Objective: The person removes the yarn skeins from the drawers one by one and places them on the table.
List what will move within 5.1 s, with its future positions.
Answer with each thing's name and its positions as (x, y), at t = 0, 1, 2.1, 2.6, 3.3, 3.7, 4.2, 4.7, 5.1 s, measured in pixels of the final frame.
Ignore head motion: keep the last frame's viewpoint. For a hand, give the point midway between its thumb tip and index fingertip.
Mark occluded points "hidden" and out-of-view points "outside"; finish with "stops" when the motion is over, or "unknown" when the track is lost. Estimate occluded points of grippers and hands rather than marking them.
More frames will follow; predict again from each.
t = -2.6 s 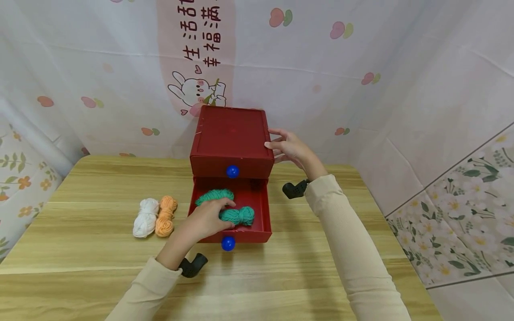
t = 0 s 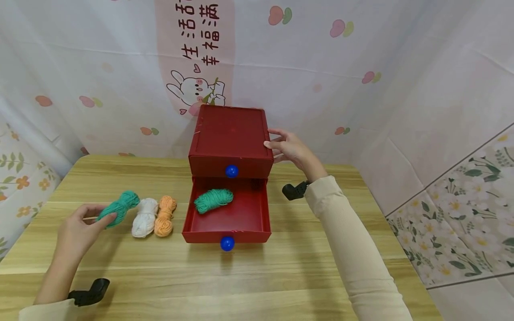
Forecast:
small green yarn skein: (118, 209) (124, 217) stops
left hand: (111, 211) (116, 222) (117, 223) (114, 219) (196, 192) (222, 192) (225, 198) stops

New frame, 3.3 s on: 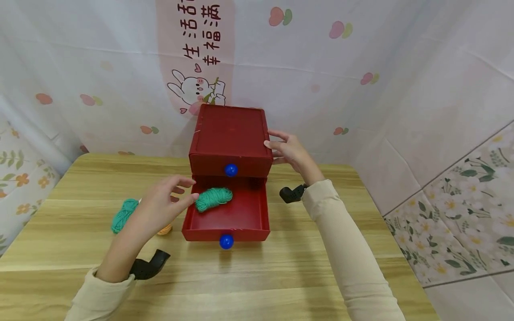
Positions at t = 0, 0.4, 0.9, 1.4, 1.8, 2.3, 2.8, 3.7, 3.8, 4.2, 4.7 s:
large green yarn skein: (213, 199) (213, 199) (217, 198) (220, 204) (219, 201) (205, 197) (144, 192) (106, 214) (103, 216) (107, 216) (109, 216)
left hand: (197, 191) (222, 191) (225, 197) (224, 203) (223, 200) (208, 194) (150, 187) unknown

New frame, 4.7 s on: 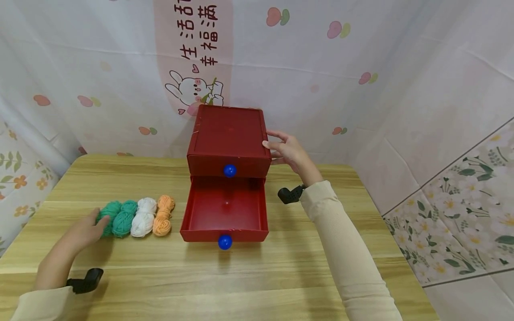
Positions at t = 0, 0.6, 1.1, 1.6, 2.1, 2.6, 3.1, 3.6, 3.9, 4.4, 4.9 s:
red drawer with blue knob: (226, 213) (226, 213) (226, 213) (226, 213) (221, 207) (225, 204) (226, 201) (225, 201) (225, 199) (226, 195) (226, 191)
left hand: (104, 210) (182, 237) (226, 247) (230, 245) (223, 237) (228, 229) (228, 226) (228, 226) (228, 222) (229, 213) (229, 202)

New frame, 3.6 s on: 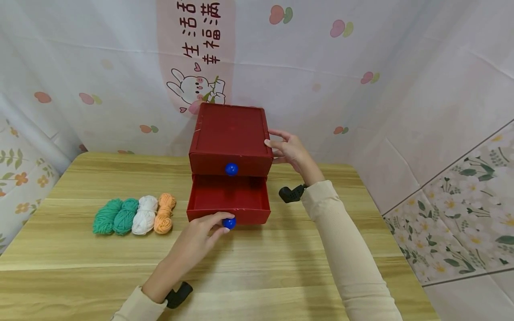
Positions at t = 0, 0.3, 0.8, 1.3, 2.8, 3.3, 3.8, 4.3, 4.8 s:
red drawer with blue knob: (229, 200) (229, 198) (229, 194) (229, 190) (230, 183) stops
left hand: (233, 225) (233, 221) (233, 211) (233, 201) (233, 188) (227, 201) (232, 202) (232, 204) (232, 211)

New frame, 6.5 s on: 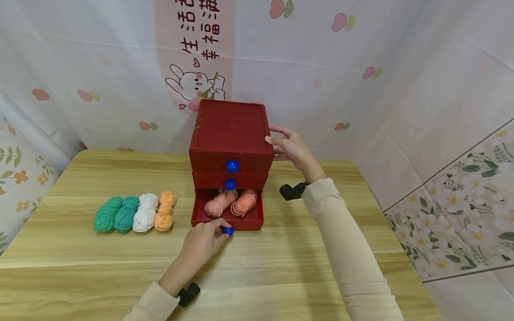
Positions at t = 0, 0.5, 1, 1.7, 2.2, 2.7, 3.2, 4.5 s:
pale pink yarn skein: (220, 204) (220, 204) (220, 204) (224, 213) (225, 212) (225, 210) (206, 209) (76, 206)
left hand: (232, 233) (231, 242) (232, 249) (225, 212) (228, 211) (228, 211) (208, 209) (77, 206)

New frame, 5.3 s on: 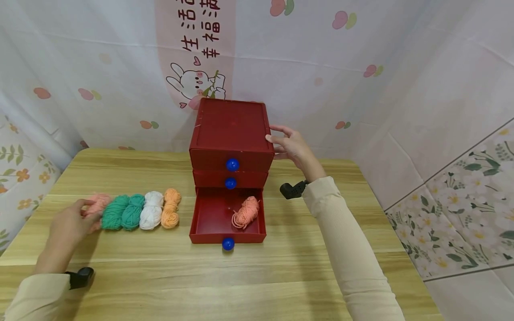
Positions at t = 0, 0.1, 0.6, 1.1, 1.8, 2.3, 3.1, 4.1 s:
coral yarn skein: (246, 212) (246, 212) (246, 212) (246, 212) (247, 212) (247, 210) (242, 206) (222, 208)
left hand: (96, 208) (97, 208) (106, 200) (176, 193) (247, 216) (253, 215) (242, 210) (222, 210)

